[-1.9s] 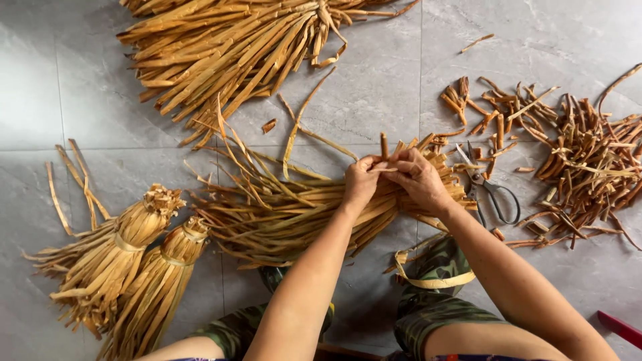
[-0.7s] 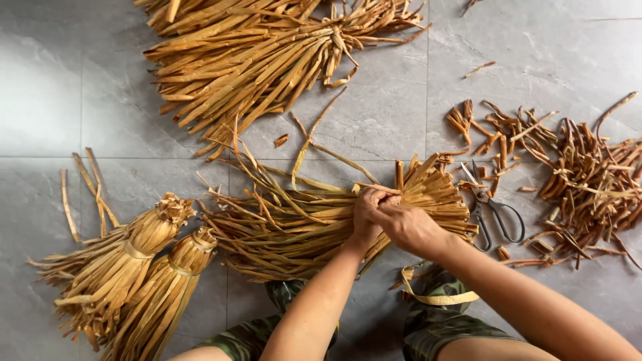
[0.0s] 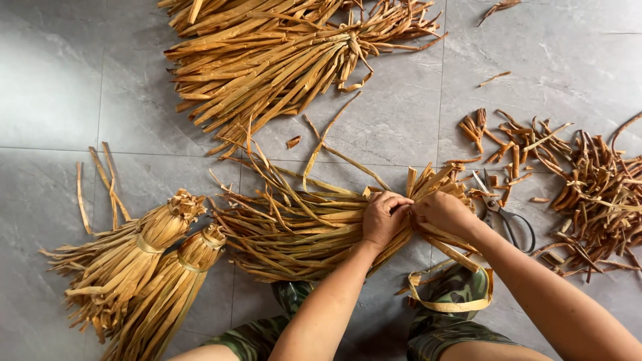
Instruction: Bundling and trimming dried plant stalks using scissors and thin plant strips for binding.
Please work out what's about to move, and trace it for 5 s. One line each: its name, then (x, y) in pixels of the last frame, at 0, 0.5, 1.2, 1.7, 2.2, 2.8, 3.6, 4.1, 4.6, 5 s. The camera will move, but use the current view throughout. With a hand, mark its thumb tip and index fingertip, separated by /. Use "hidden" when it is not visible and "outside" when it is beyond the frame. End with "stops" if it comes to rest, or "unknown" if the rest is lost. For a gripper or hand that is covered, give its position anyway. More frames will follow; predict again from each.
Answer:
large bundle of dried stalks: (341, 226) (343, 229) (352, 228) (348, 228) (342, 224) (349, 227) (344, 223) (373, 223) (494, 318) outside
left hand: (411, 206)/(409, 201) (413, 204)/(410, 199) (413, 207)/(408, 198) (402, 203)/(406, 200) (404, 207)/(406, 200) (406, 206)/(406, 200) (414, 212)/(408, 204) (479, 198)/(446, 157) outside/(526, 265) unknown
right hand: (416, 208)/(426, 210) (419, 191)/(419, 181) (399, 200)/(410, 195) (418, 210)/(425, 202) (415, 206)/(425, 199) (418, 216)/(421, 209) (420, 207)/(422, 207) (471, 253)/(459, 247) outside/(503, 279) unknown

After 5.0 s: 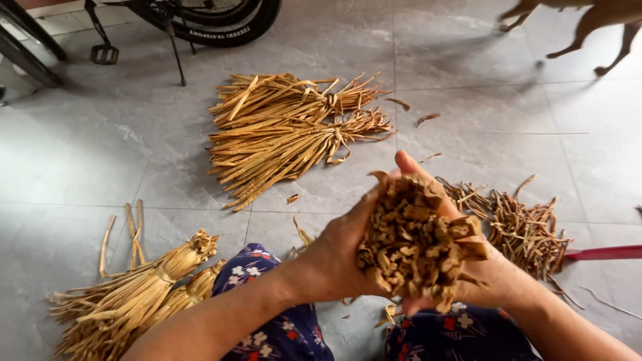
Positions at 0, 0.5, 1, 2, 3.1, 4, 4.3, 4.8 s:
large bundle of dried stalks: (411, 243) (418, 247) (256, 158) (321, 136) (330, 150) (375, 218) (365, 230) (352, 214)
black-handled scissors: (416, 175) (416, 175) (416, 175) (488, 168) (472, 150) hidden hidden hidden
left hand: (407, 295)/(383, 168) (401, 317)/(372, 175) (277, 167)/(255, 125) (354, 172)/(312, 97) (356, 186)/(318, 102) (372, 285)/(371, 154) (377, 265)/(381, 206) (372, 256)/(358, 153)
right hand: (411, 329)/(405, 167) (424, 254)/(414, 183) (446, 111)/(449, 109) (481, 188)/(489, 138) (447, 163)/(450, 127) (417, 284)/(370, 136) (359, 286)/(330, 171) (348, 231)/(344, 156)

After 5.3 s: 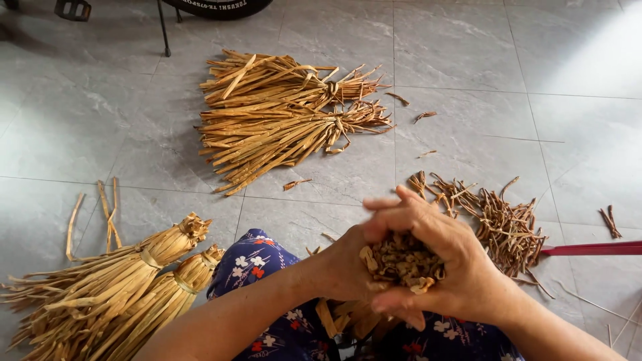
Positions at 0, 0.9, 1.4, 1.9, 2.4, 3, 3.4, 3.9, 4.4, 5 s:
large bundle of dried stalks: (393, 273) (385, 317) (409, 314) (410, 300) (417, 309) (417, 309) (417, 309) (413, 288) (409, 283) (408, 306)
thin dried binding strip: hidden (447, 305) (522, 229) (435, 228) (382, 227) (376, 264) outside outside outside (356, 314)
left hand: (414, 319)/(424, 226) (420, 332)/(417, 272) (438, 329)/(439, 275) (429, 340)/(431, 284) (356, 307)/(379, 235) (245, 296)/(264, 287) outside outside outside/(423, 356) (357, 345)/(368, 358)
right hand: (382, 321)/(382, 204) (469, 325)/(453, 285) (507, 198)/(515, 210) (455, 203)/(453, 197) (399, 233)/(393, 225) (497, 266)/(486, 250) outside outside/(427, 329) outside/(451, 342) (473, 355)/(472, 355)

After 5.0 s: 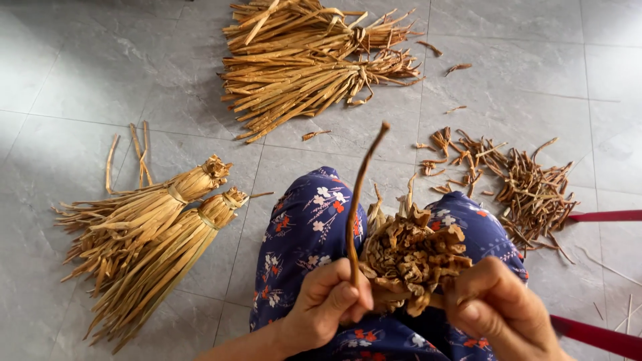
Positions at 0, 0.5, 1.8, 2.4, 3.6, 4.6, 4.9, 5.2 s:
large bundle of dried stalks: (409, 259) (408, 265) (415, 277) (407, 278) (391, 289) (375, 273) (374, 279) (373, 284)
thin dried binding strip: (355, 263) (333, 277) (451, 231) (462, 234) hidden (408, 226) (409, 246) (405, 229)
left hand: (352, 289)/(363, 302) (310, 268)/(323, 285) (440, 234)/(449, 226) (457, 233)/(457, 241) (454, 277)/(453, 254) (396, 244)/(392, 232) (398, 248)/(395, 239) (401, 246)/(393, 235)
right hand: (470, 309)/(469, 309) (508, 293)/(503, 296) (467, 224)/(468, 213) (478, 236)/(485, 216) (458, 242)/(457, 229) (426, 245)/(423, 227) (421, 247)/(415, 255) (413, 220)/(424, 217)

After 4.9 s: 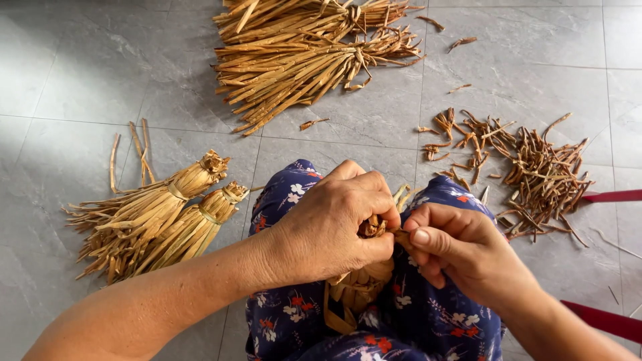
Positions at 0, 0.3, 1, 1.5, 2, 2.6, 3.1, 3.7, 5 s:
large bundle of dried stalks: (363, 271) (363, 275) (364, 275) (360, 263) (366, 293) (377, 296) (378, 295) (382, 296) (297, 121)
thin dried binding strip: (400, 236) (394, 218) (395, 223) (378, 225) (367, 263) (378, 278) (383, 278) (383, 275) hidden
left hand: (386, 239)/(382, 230) (389, 237)/(381, 225) (385, 235)/(378, 230) (360, 180)/(368, 203) (354, 263)/(363, 262) (367, 283)/(360, 269) (369, 289)/(361, 271) (368, 285)/(359, 269) (240, 74)/(245, 61)
right hand: (414, 236)/(409, 245) (403, 209)/(415, 206) (405, 221)/(405, 221) (389, 224)/(395, 217) (378, 266)/(386, 255) (386, 287)/(388, 278) (391, 289)/(389, 289) (393, 285)/(388, 249) (526, 179)/(526, 153)

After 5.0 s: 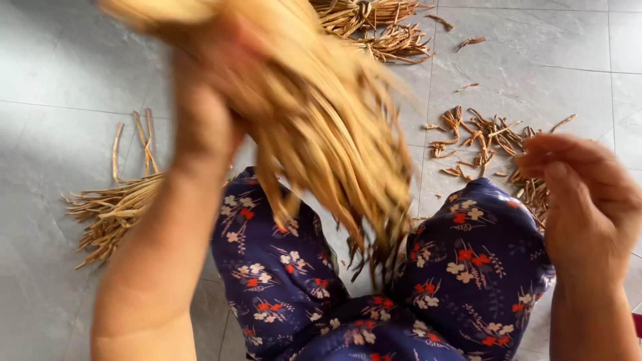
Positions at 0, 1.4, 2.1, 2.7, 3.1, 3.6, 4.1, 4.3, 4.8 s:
large bundle of dried stalks: (306, 110) (361, 71) (352, 126) (360, 122) (368, 115) (349, 131) (370, 121) (374, 116) (362, 109)
black-handled scissors: hidden (468, 209) (474, 218) (476, 215) (481, 208) (443, 199) (473, 209) (586, 218) (427, 174)
left hand: (256, 62)/(259, 49) (290, 91)/(291, 85) (265, 164)/(239, 168) (307, 170)/(298, 142) (348, 128)/(349, 122) (379, 167)/(381, 160) (396, 156)/(395, 162) (394, 149)/(392, 155) (383, 142)/(382, 142)
right hand: (539, 173)/(540, 147) (430, 224)/(437, 213) (474, 239)/(482, 231) (465, 235)/(484, 225) (470, 223)/(483, 215) (437, 209)/(438, 201) (468, 213)/(475, 204) (599, 221)/(584, 219) (421, 185)/(422, 174)

